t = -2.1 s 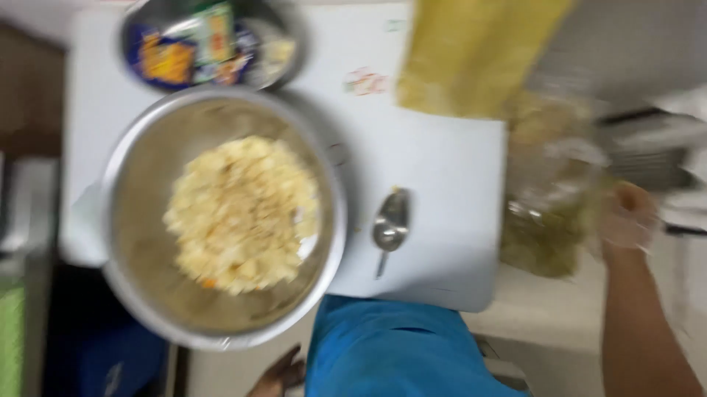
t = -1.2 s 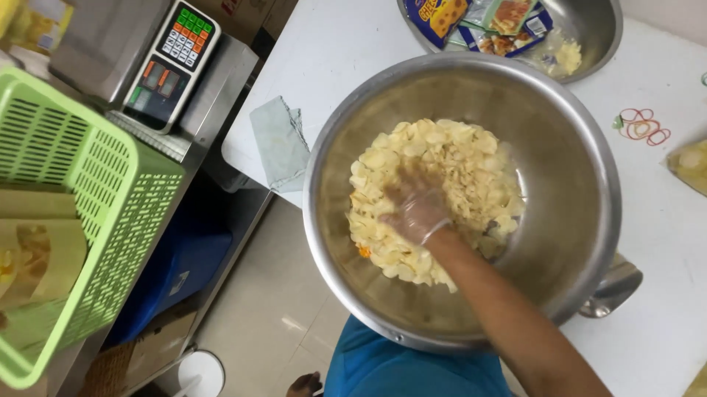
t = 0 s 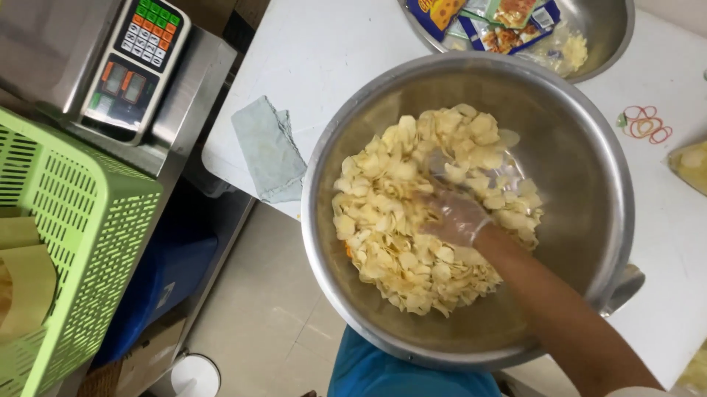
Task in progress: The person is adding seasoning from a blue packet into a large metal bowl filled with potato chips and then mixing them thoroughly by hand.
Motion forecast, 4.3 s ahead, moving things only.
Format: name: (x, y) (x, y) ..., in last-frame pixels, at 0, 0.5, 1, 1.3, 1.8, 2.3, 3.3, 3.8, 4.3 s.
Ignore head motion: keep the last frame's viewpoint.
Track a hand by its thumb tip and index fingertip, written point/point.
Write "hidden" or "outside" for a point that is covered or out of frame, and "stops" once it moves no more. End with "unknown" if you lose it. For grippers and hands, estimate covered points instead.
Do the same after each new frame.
pile of potato chips: (431, 207) (432, 216) (471, 215) (445, 208) (451, 201) (436, 202) (419, 196) (445, 207) (443, 211)
right hand: (415, 230)/(408, 189) (357, 194)/(365, 173) (489, 213)/(509, 168) (378, 296)/(374, 255) (477, 184)/(501, 141) (482, 209)/(499, 172) (338, 229)/(343, 188) (458, 216)/(501, 212) (446, 236)/(456, 230)

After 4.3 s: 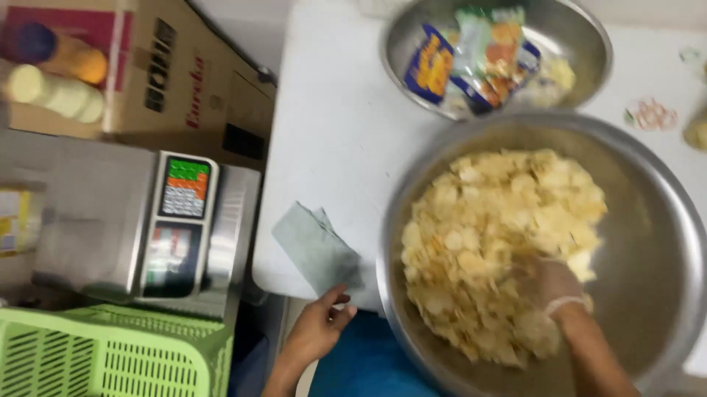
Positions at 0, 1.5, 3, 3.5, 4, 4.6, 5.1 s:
blue seasoning packet: (431, 66) (471, 200) (414, 192) (435, 195) (475, 215) (450, 210) (536, 266)
pile of potato chips: (497, 248) (532, 306) stops
left hand: (355, 305)/(346, 285) (453, 241)/(463, 213) (435, 262)/(417, 228) (470, 266)/(444, 241) (498, 284)/(473, 254) (472, 283)/(451, 249) (545, 335)/(526, 289)
right hand: (514, 273)/(517, 262) (557, 233)/(532, 243) (578, 187)/(559, 173) (522, 232)/(520, 225) (508, 249)/(498, 243) (554, 313)/(540, 309) (577, 293)/(546, 277)

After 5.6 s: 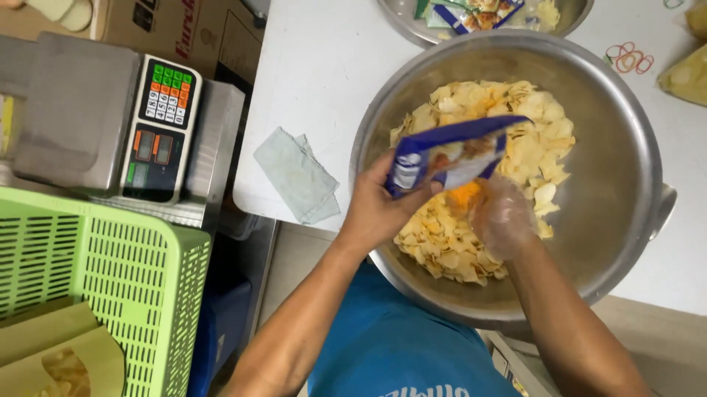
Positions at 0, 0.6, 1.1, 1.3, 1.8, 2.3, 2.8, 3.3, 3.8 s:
blue seasoning packet: (451, 153) (348, 102) (392, 106) (460, 130) (373, 91) (398, 124) (467, 176) (430, 151) (401, 132)
left hand: (455, 188)/(434, 154) (360, 139)/(350, 118) (399, 143)/(388, 123) (459, 163)/(441, 128) (395, 126)/(368, 106) (414, 161)/(390, 137) (462, 204)/(451, 178) (442, 187)/(424, 162) (407, 169)/(397, 142)
right hand: (478, 177)/(464, 181) (523, 92)/(516, 92) (529, 138)/(528, 141) (483, 141)/(466, 131) (422, 166)/(422, 159) (471, 235)/(469, 228) (474, 194)/(459, 190) (481, 239)/(480, 240) (593, 152)/(583, 164)

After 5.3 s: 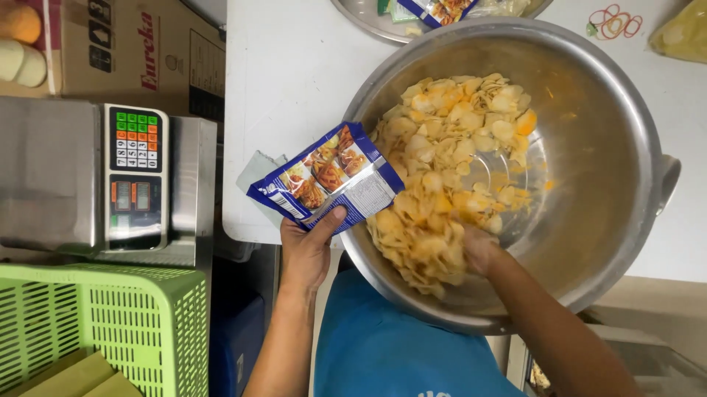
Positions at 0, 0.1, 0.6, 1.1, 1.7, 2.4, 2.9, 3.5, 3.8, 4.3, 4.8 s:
blue seasoning packet: (328, 181) (321, 182) (319, 181) (439, 208) (346, 171) (340, 165) (340, 167) (318, 185) (313, 195) (380, 168) (462, 199)
pile of potato chips: (444, 176) (447, 165) (454, 162) (458, 167) (458, 167) (458, 167) (458, 167) (451, 169) (456, 172) (481, 184) (476, 190)
left hand: (349, 202)/(327, 182) (341, 202)/(320, 183) (344, 203)/(322, 186) (450, 237)/(427, 215) (374, 205)/(347, 189) (352, 205)/(339, 175) (363, 200)/(341, 180) (346, 212)/(323, 194) (341, 214)/(319, 201) (400, 199)/(378, 178) (450, 221)/(445, 191)
right hand: (446, 221)/(438, 211) (440, 191)/(436, 180) (403, 218)/(395, 197) (464, 198)/(453, 199) (417, 196)/(408, 176) (537, 192)/(515, 188) (429, 228)/(426, 222) (425, 115)/(440, 97) (386, 180)/(394, 151) (476, 233)/(486, 205) (469, 183)/(459, 178)

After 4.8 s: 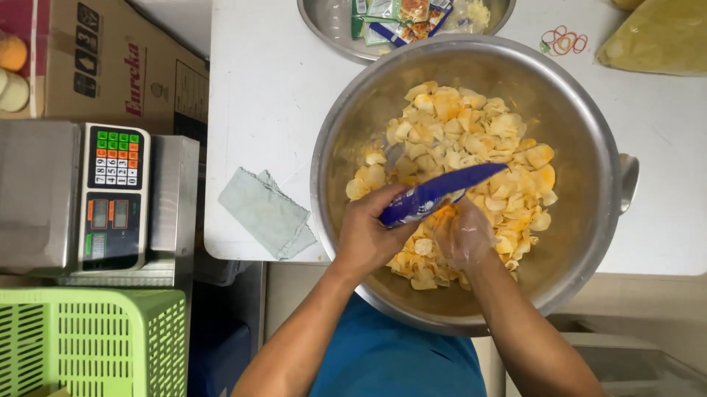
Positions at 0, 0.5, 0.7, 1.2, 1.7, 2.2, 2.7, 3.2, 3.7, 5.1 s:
blue seasoning packet: (436, 194) (360, 142) (348, 145) (333, 141) (300, 152) (283, 166) (296, 154) (393, 189) (358, 170) (332, 172)
pile of potato chips: (458, 179) (458, 179) (458, 179) (458, 179) (444, 185) (443, 178) (462, 181) (453, 177) stops
left hand: (426, 217)/(419, 187) (380, 176)/(357, 159) (371, 178)/(349, 161) (350, 173)/(334, 152) (327, 179)/(304, 167) (309, 190)/(287, 180) (320, 180)/(300, 168) (399, 215)/(382, 199) (375, 200)/(353, 180) (353, 201)/(334, 182)
right hand: (445, 186)/(435, 182) (442, 147)/(436, 142) (485, 128)/(476, 127) (510, 142)/(501, 137) (374, 178)/(390, 181) (370, 219)/(370, 207) (460, 233)/(460, 211) (427, 207)/(408, 204) (431, 191)/(429, 189) (461, 213)/(465, 204)

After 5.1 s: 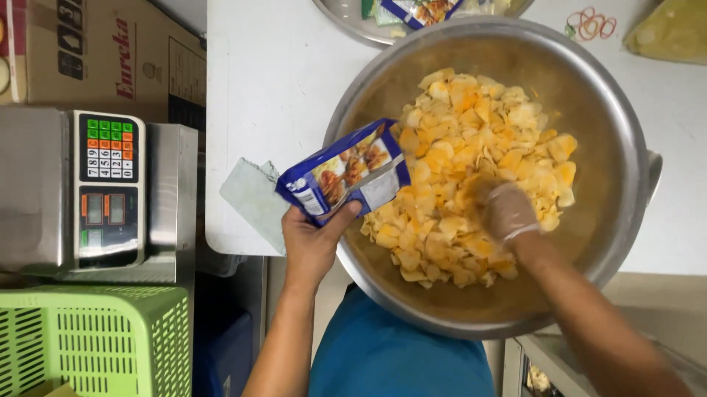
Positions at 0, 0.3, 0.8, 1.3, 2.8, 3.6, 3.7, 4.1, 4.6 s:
blue seasoning packet: (345, 173) (326, 185) (327, 180) (440, 173) (344, 142) (323, 149) (322, 148) (345, 155) (412, 185)
pile of potato chips: (466, 179) (455, 180) (463, 190) (468, 186) (468, 186) (441, 182) stops
left hand: (367, 205)/(346, 184) (353, 212)/(328, 191) (351, 207)/(327, 188) (442, 200)/(425, 178) (362, 179)/(346, 157) (353, 177)/(326, 163) (353, 178)/(328, 163) (373, 188)/(349, 172) (417, 216)/(400, 194)
right hand: (472, 211)/(477, 201) (475, 90)/(473, 73) (473, 179)/(470, 144) (470, 176)/(453, 172) (549, 130)/(546, 120) (488, 148)/(488, 147) (488, 193)/(516, 198) (453, 211)/(447, 216) (445, 181)/(424, 173)

